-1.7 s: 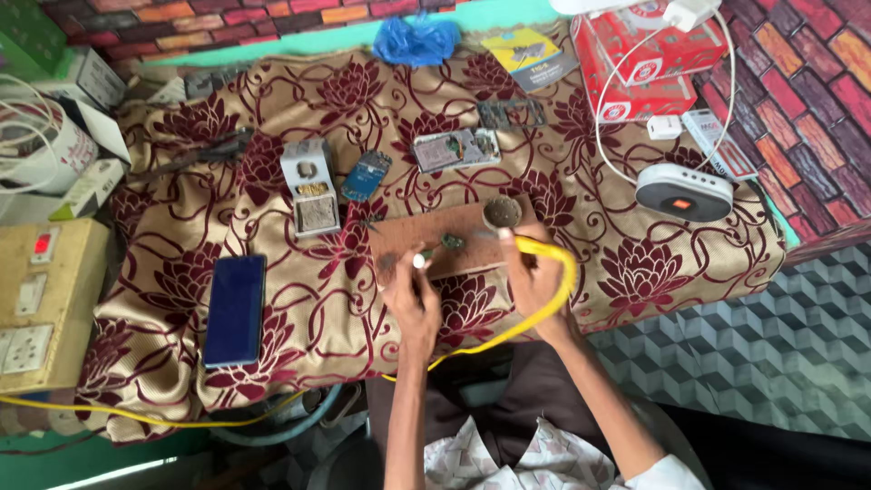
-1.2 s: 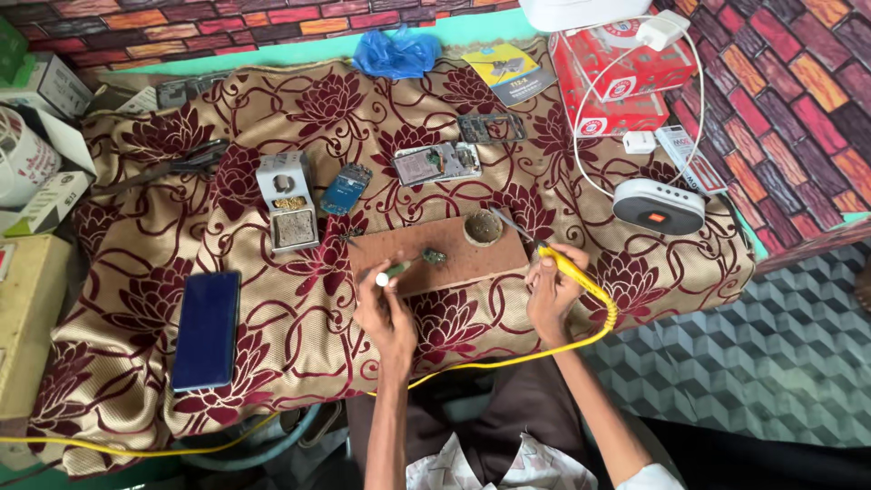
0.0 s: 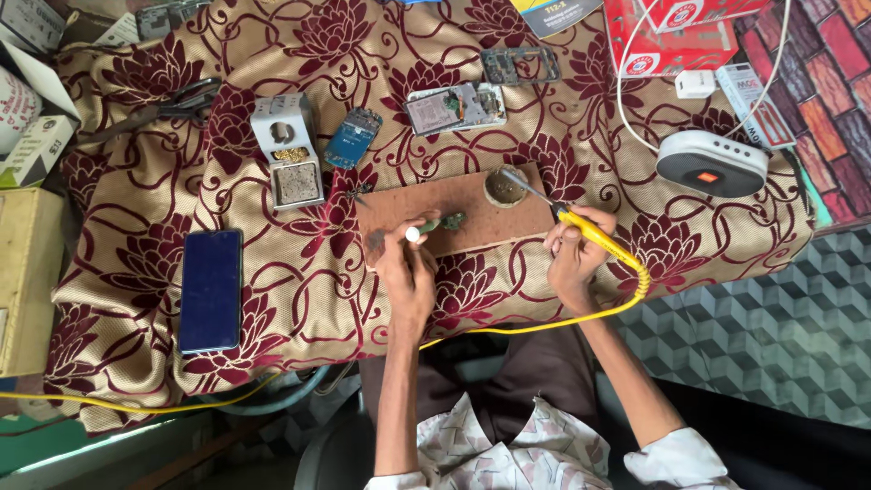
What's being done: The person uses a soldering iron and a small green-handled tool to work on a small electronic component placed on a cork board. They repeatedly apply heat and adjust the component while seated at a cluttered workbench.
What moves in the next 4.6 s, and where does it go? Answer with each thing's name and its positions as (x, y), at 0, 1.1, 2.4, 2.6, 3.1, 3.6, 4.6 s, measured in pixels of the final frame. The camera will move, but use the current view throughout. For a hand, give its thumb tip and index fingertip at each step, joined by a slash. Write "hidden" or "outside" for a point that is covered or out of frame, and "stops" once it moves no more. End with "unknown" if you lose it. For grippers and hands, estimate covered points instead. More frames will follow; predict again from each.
yellow soldering iron: (569, 218) (568, 218) (570, 220) (564, 218) (571, 217) (553, 245) (540, 238)
green-handled tool with white cap: (426, 227) (390, 238) (398, 242) (397, 244) (392, 246) (395, 238) (381, 242)
left hand: (414, 238)/(418, 224) (379, 242)/(374, 227) (386, 248)/(386, 236) (386, 247)/(383, 232) (382, 249)/(379, 237) (386, 246)/(383, 233) (375, 248)/(366, 236)
right hand: (571, 225)/(575, 212) (575, 224)/(576, 211) (573, 227)/(576, 214) (567, 224)/(570, 210) (580, 221)/(579, 210) (574, 247)/(555, 235) (566, 233)/(542, 231)

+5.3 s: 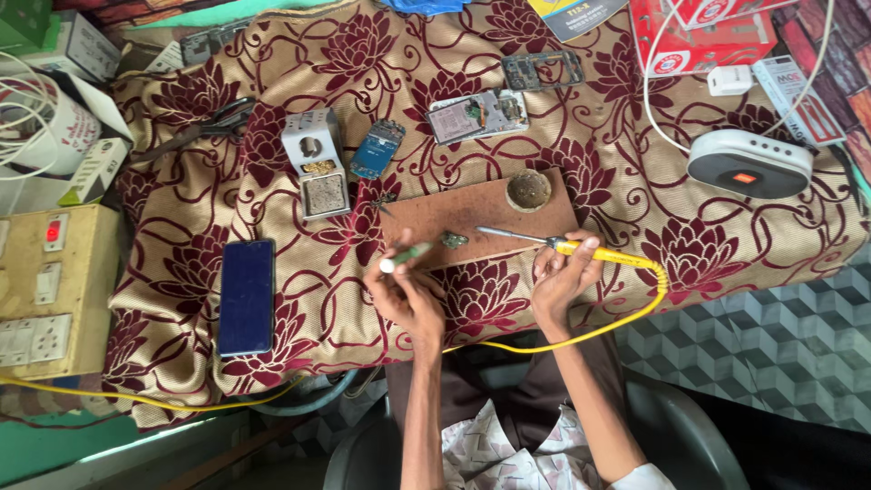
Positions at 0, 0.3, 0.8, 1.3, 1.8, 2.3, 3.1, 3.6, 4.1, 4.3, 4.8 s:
right hand: (595, 242)/(569, 242) (594, 243)/(567, 241) (589, 243)/(563, 241) (589, 242)/(563, 246) (593, 244)/(569, 250) (594, 246)/(570, 249) (578, 242)/(556, 245) stops

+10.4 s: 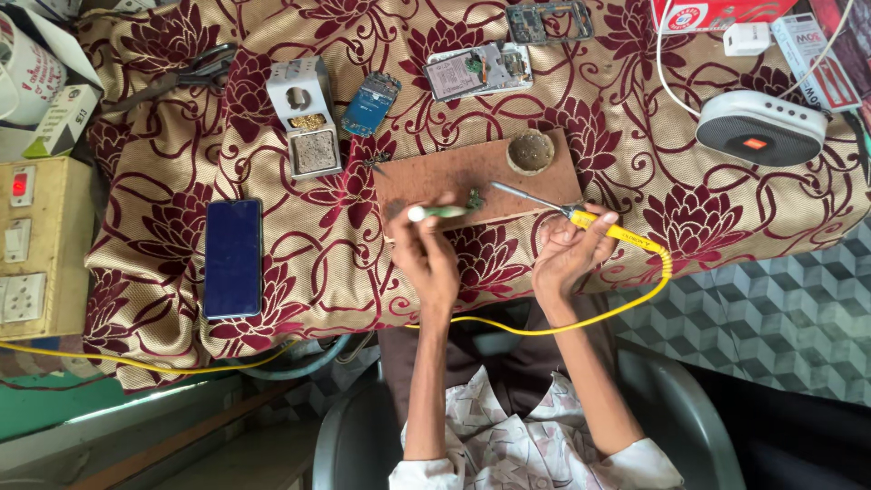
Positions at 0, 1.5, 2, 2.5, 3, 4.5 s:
green-handled tool with white cap: (441, 211) (415, 206) (419, 213) (406, 217) (420, 210) (437, 198)
left hand: (429, 217)/(430, 209) (405, 213)/(398, 203) (408, 218)/(401, 205) (394, 226)/(393, 212) (408, 219)/(408, 208) (423, 201)/(425, 191)
right hand: (616, 218)/(589, 212) (610, 217)/(583, 210) (606, 218)/(579, 217) (609, 201)/(580, 202) (602, 213)/(577, 212) (611, 214)/(583, 211)

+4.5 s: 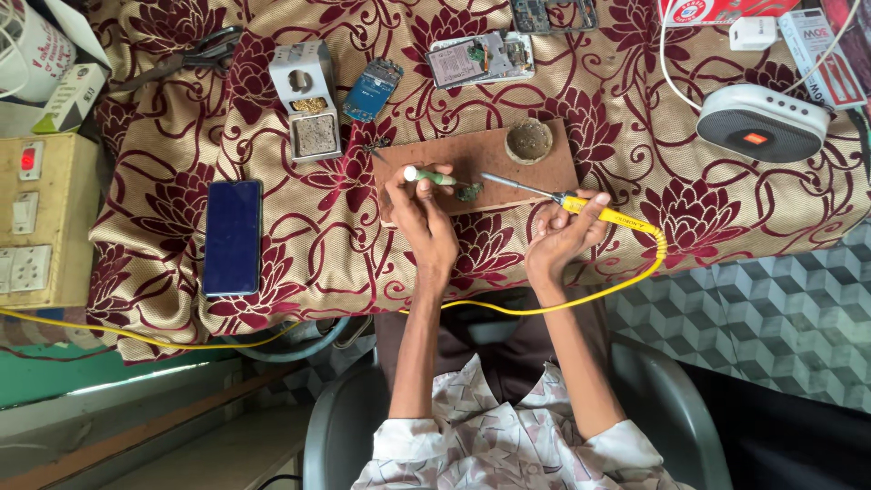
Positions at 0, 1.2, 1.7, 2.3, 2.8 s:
left hand: (419, 179)/(421, 170) (427, 194)/(427, 175) stops

